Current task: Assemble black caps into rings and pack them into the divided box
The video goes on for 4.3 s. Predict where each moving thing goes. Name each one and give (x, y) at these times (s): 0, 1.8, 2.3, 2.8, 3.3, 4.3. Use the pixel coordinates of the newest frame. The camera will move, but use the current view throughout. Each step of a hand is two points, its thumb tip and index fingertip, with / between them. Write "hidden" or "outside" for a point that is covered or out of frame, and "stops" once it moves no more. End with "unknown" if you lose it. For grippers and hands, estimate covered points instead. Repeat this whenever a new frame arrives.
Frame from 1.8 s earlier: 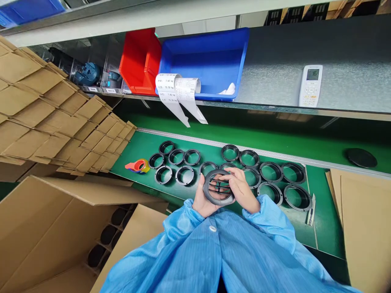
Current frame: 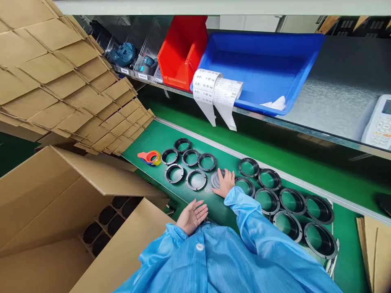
black louvered cap: (385, 203) (349, 171) (237, 197) (232, 220) (235, 229) (225, 217)
left hand: (196, 200)/(202, 202) (266, 197)/(254, 194) (229, 188)/(245, 190) (220, 202)/(240, 212) (223, 208)/(246, 219) (222, 202)/(236, 210)
right hand: (213, 190)/(219, 170) (329, 174)/(332, 177) (266, 228)/(250, 229) (246, 219)/(234, 214) (257, 231)/(240, 223) (228, 236)/(227, 198)

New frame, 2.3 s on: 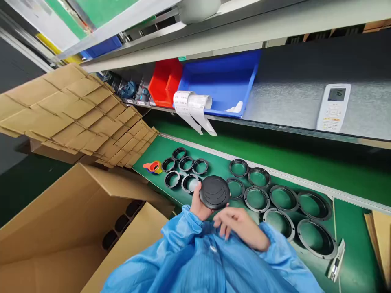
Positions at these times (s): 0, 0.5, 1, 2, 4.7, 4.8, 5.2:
black louvered cap: (214, 192) (210, 212) (211, 220) (212, 214) hidden (230, 191) (230, 191)
black louvered cap: hidden hidden hidden hidden (384, 166) (335, 161) (243, 190)
left hand: (202, 183)/(218, 185) (195, 196)/(212, 204) (196, 201)/(217, 210) (203, 199)/(217, 206) unknown
right hand: (220, 211)/(214, 215) (213, 207)/(207, 206) (216, 215)/(209, 213) (208, 228)/(210, 195) outside (350, 169)/(348, 172) (257, 216)/(241, 204)

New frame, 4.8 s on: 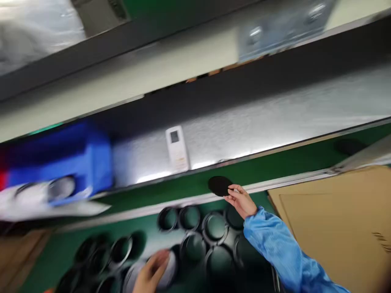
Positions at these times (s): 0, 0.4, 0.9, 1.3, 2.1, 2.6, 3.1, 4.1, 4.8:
black louvered cap: (220, 186) outside outside outside outside outside outside outside outside
left hand: (173, 265)/(173, 253) outside outside outside outside outside outside outside outside
right hand: (229, 190)/(232, 188) outside outside outside outside outside outside outside outside

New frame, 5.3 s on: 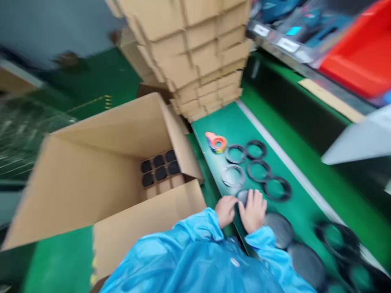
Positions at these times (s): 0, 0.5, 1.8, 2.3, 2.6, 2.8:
black louvered cap: (305, 265) (304, 254) (159, 177) (161, 193) stops
black louvered cap: (246, 200) (254, 200) (134, 185) (143, 196) stops
left hand: (233, 211)/(240, 201) (249, 220)/(266, 200) (139, 195)/(139, 179) (144, 204)/(149, 190) (148, 204)/(151, 189) (148, 203)/(150, 191)
right hand: (241, 203)/(250, 190) (283, 246)/(299, 231) (155, 187)/(154, 168) (159, 199)/(152, 188) (157, 199)/(153, 191) (158, 196)/(153, 190)

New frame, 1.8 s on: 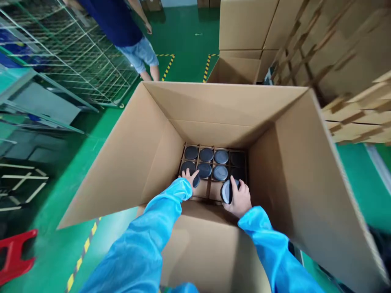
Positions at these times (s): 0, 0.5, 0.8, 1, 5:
black louvered cap: (229, 191) (200, 191) (202, 191) (202, 189) hidden
black louvered cap: (192, 177) (185, 184) (186, 185) (185, 185) hidden
left hand: (193, 193)/(198, 172) (183, 195)/(192, 181) stops
right hand: (225, 205)/(232, 180) (199, 200)/(196, 182) (196, 197)/(195, 185) (198, 194)/(195, 184) unknown

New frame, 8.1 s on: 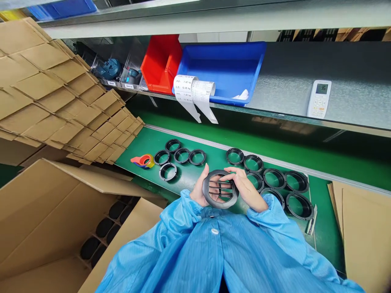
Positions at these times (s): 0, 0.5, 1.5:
black louvered cap: (221, 189) (215, 186) (170, 179)
left hand: (207, 166)/(229, 178) (201, 169)/(219, 178) (142, 208)/(153, 205)
right hand: (235, 177)/(222, 181) (227, 185)/(215, 180) (161, 187)/(163, 169)

